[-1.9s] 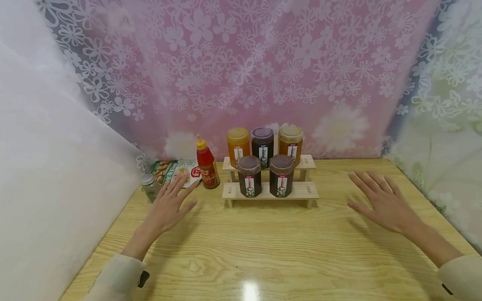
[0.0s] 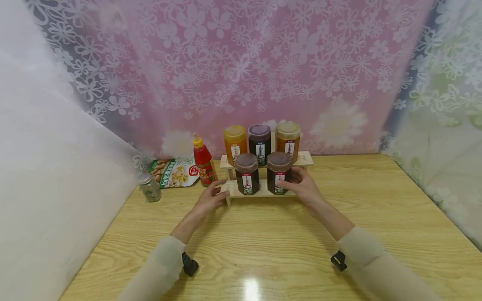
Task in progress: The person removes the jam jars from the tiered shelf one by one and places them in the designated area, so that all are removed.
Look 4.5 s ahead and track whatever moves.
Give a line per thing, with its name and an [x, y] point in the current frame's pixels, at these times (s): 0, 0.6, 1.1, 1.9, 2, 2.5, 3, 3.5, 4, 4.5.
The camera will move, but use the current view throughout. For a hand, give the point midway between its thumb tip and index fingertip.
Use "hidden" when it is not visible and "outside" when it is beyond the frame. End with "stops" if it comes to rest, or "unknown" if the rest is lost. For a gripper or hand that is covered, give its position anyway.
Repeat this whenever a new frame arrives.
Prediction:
dark red jam jar: [279, 173] [280, 173] [287, 176] [312, 175] [315, 176] [330, 175] [350, 174] [362, 172] [366, 171] [368, 170]
right hand: [287, 174] [281, 174] [288, 178] [312, 177] [315, 177] [329, 174] [351, 171] [365, 170] [371, 169] [371, 169]

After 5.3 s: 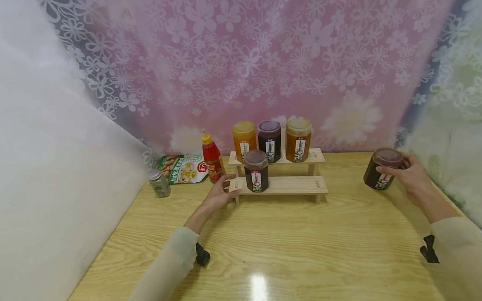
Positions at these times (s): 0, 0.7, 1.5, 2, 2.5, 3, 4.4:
right hand: [391, 156] [386, 143] [329, 165] [313, 173] [291, 174] [272, 175] [263, 175]

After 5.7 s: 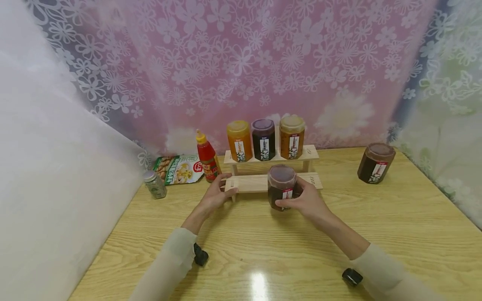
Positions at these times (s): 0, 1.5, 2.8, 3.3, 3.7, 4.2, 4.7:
dark red jam jar: [282, 188] [347, 165] [342, 164] stops
right hand: [284, 188] [351, 163] [347, 161] [347, 162] [348, 153] [350, 136] [322, 134]

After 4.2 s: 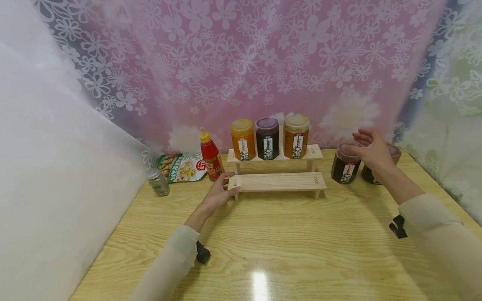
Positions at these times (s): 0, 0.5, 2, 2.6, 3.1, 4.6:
amber jam jar: [296, 136] [296, 136] [300, 140] [310, 146] [321, 150] [375, 180]
right hand: [355, 136] [327, 134] [301, 140] [311, 146] [321, 153] [373, 181]

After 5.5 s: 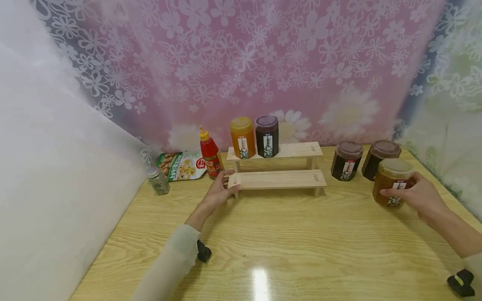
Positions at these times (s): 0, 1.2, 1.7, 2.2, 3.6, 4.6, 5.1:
right hand: [394, 182] [393, 183] [404, 169] [408, 158] [350, 148] [298, 139] [281, 138]

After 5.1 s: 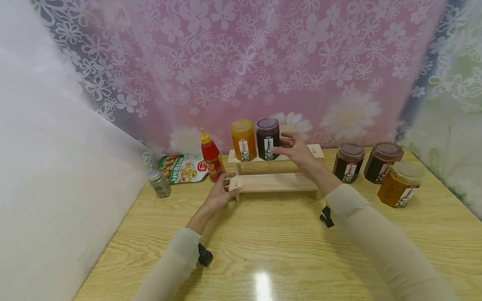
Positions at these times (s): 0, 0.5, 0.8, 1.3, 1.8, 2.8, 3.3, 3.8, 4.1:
dark purple jam jar: [268, 139] [269, 139] [269, 139] [276, 142] [286, 148] [320, 161] [341, 169] [351, 177] [353, 181]
right hand: [282, 140] [272, 141] [272, 142] [279, 146] [288, 149] [321, 160] [342, 166] [358, 172] [362, 176]

